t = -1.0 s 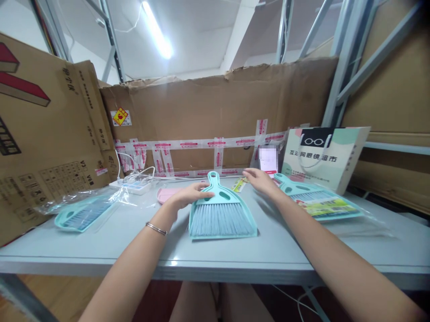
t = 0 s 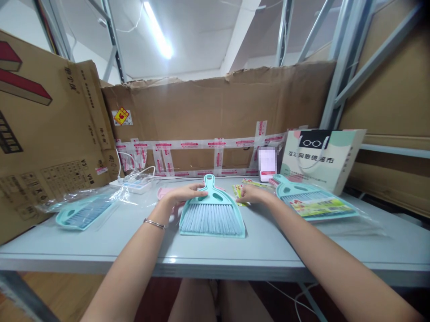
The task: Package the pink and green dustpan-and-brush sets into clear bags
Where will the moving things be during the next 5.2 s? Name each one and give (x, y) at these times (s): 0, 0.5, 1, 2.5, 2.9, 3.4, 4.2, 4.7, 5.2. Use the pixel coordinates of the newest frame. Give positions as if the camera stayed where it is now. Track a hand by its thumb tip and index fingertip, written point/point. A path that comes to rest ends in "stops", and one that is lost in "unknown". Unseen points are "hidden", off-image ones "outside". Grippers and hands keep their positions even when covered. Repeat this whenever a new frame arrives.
green dustpan and brush set: (212, 210) (213, 209) (221, 213) (209, 168) (223, 176) (220, 181) (209, 190) (214, 188) (215, 190)
yellow-green paper label: (243, 187) (246, 188) (219, 199) (211, 169) (226, 178) (223, 182) (217, 189) (221, 184) (219, 186)
clear plastic bag: (133, 192) (133, 192) (133, 192) (133, 192) (133, 192) (139, 191) (153, 150) (183, 173) (199, 174)
left hand: (209, 194)/(210, 188) (208, 193)/(210, 187) (213, 192)/(210, 194) (205, 173)/(203, 169) (214, 173)/(213, 174) (153, 195)/(148, 192) (155, 158)/(157, 157) (165, 175)/(169, 175) (202, 179)/(200, 179)

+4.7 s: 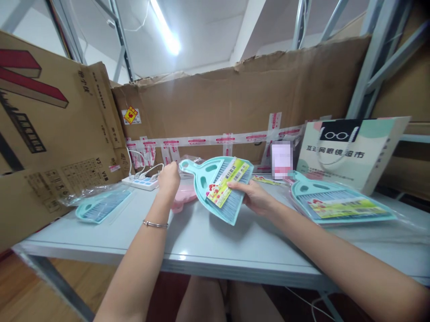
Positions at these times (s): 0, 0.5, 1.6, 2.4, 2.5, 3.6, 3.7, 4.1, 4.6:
green dustpan and brush set: (220, 185) (222, 188) (231, 171) (225, 186) (225, 184) (227, 170) (227, 167) (225, 161) (228, 165)
yellow-green paper label: (228, 182) (227, 183) (236, 173) (226, 186) (225, 184) (227, 169) (226, 166) (225, 163) (226, 175)
clear plastic bag: (188, 170) (203, 171) (224, 162) (225, 182) (225, 183) (227, 174) (227, 172) (225, 164) (227, 167)
left hand: (171, 172)/(176, 172) (208, 176)/(206, 176) (227, 178)/(225, 173) (211, 181)/(212, 182) (210, 182)/(211, 183) (218, 191)/(216, 169) (218, 185)/(216, 172) (214, 173)/(211, 176) (211, 181)/(208, 166)
right hand: (226, 184)/(223, 180) (225, 186)/(224, 181) (236, 175)/(238, 169) (237, 183)/(234, 183) (237, 182)/(234, 180) (244, 176)/(246, 176) (244, 174)/(246, 176) (243, 170)/(247, 163) (243, 185)/(241, 176)

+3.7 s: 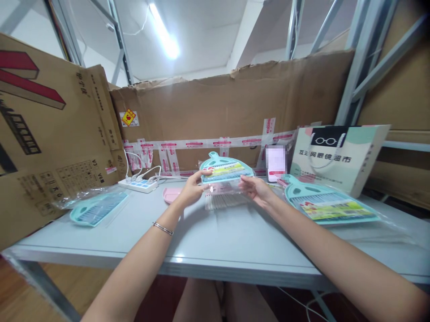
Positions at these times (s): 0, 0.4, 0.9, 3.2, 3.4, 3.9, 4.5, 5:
green dustpan and brush set: (224, 170) (222, 164) (225, 168) (330, 203) stops
pink dustpan: (172, 194) (172, 194) (172, 194) (172, 194) (175, 195) (219, 173) (249, 160) (247, 151)
pink brush with white bristles: (223, 199) (223, 199) (223, 199) (223, 199) (223, 199) (223, 199) (222, 196) (201, 185)
yellow-green paper label: (223, 169) (222, 166) (223, 178) (344, 214) stops
clear plastic bag: (224, 175) (222, 167) (224, 170) (333, 207) stops
left hand: (215, 188)/(213, 174) (211, 176)/(209, 179) (208, 184)/(206, 169) (242, 172)/(238, 168) (204, 190)/(203, 191) (195, 182)/(204, 183) (218, 190)/(210, 190) (199, 177)/(195, 177)
right hand: (240, 177)/(242, 179) (240, 173)/(244, 167) (239, 187)/(237, 179) (231, 188)/(232, 190) (232, 188)/(232, 189) (246, 170)/(238, 177) (261, 167)/(266, 165) (255, 169)/(264, 163)

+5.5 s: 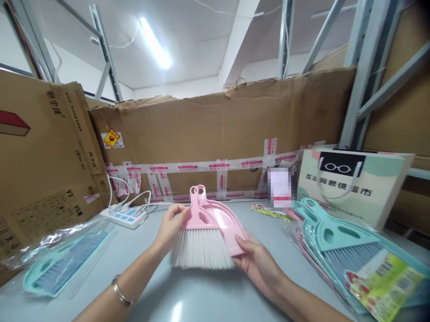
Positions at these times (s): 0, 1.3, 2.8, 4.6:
pink dustpan: (226, 225) (230, 278) (220, 280) (216, 228)
pink brush with white bristles: (200, 234) (228, 273) (219, 270) (212, 220)
yellow-green paper label: (271, 212) (271, 212) hidden (219, 226)
left hand: (192, 208)/(188, 216) (222, 238)/(220, 240) (214, 235)/(213, 236) (207, 230)/(207, 214)
right hand: (232, 235)/(233, 232) (220, 236)/(221, 245) unknown

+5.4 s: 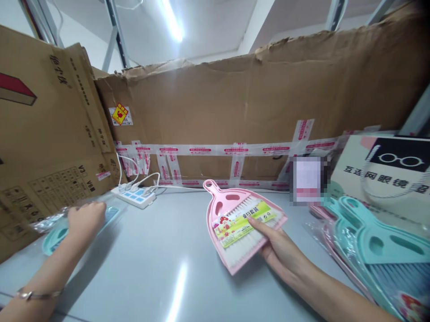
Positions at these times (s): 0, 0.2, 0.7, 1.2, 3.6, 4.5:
pink dustpan: (241, 224) (251, 224) (262, 226) (250, 243) (248, 237) (236, 237)
pink brush with white bristles: (236, 215) (246, 215) (256, 217) (248, 231) (242, 226) (233, 225)
yellow-green paper label: (245, 224) (256, 224) (268, 225) (259, 241) (253, 237) (239, 239)
clear plastic bag: (64, 217) (147, 192) (210, 217) (195, 210) (233, 224) (237, 227)
left hand: (100, 208)/(103, 218) (155, 210)/(159, 213) (210, 242)/(209, 230) (187, 213)/(190, 216) (161, 170)/(166, 159) (228, 239)/(217, 216)
right hand: (248, 217)/(248, 209) (255, 219)/(256, 209) (269, 219)/(267, 205) (261, 228)/(254, 218) (258, 232)/(255, 222) (257, 227)/(259, 224)

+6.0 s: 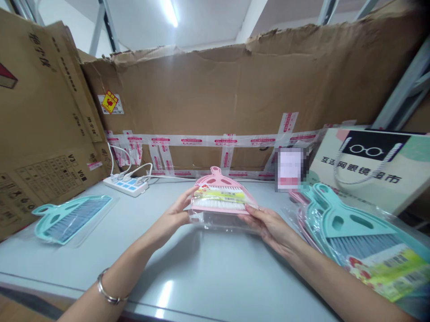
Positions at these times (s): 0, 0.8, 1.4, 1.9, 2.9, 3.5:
pink dustpan: (220, 196) (218, 186) (219, 205) (220, 205) (218, 200) (218, 200)
pink brush with white bristles: (220, 190) (216, 180) (219, 198) (219, 197) (214, 195) (215, 195)
yellow-green paper label: (219, 195) (215, 189) (219, 210) (223, 210) (235, 217) (236, 216)
clear plastic bag: (219, 203) (216, 186) (219, 203) (221, 204) (202, 173) hidden
left hand: (197, 214)/(201, 187) (198, 206)/(200, 206) (202, 223)/(211, 209) (205, 208)/(208, 213) (178, 175)/(185, 177) unknown
right hand: (243, 205)/(244, 204) (246, 203)/(255, 182) (246, 219)/(245, 211) (241, 204)/(246, 205) (234, 208)/(236, 201) (234, 208)/(233, 205)

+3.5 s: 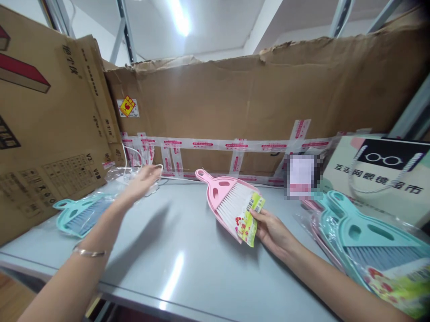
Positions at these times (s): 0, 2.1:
pink dustpan: (230, 203) (182, 197)

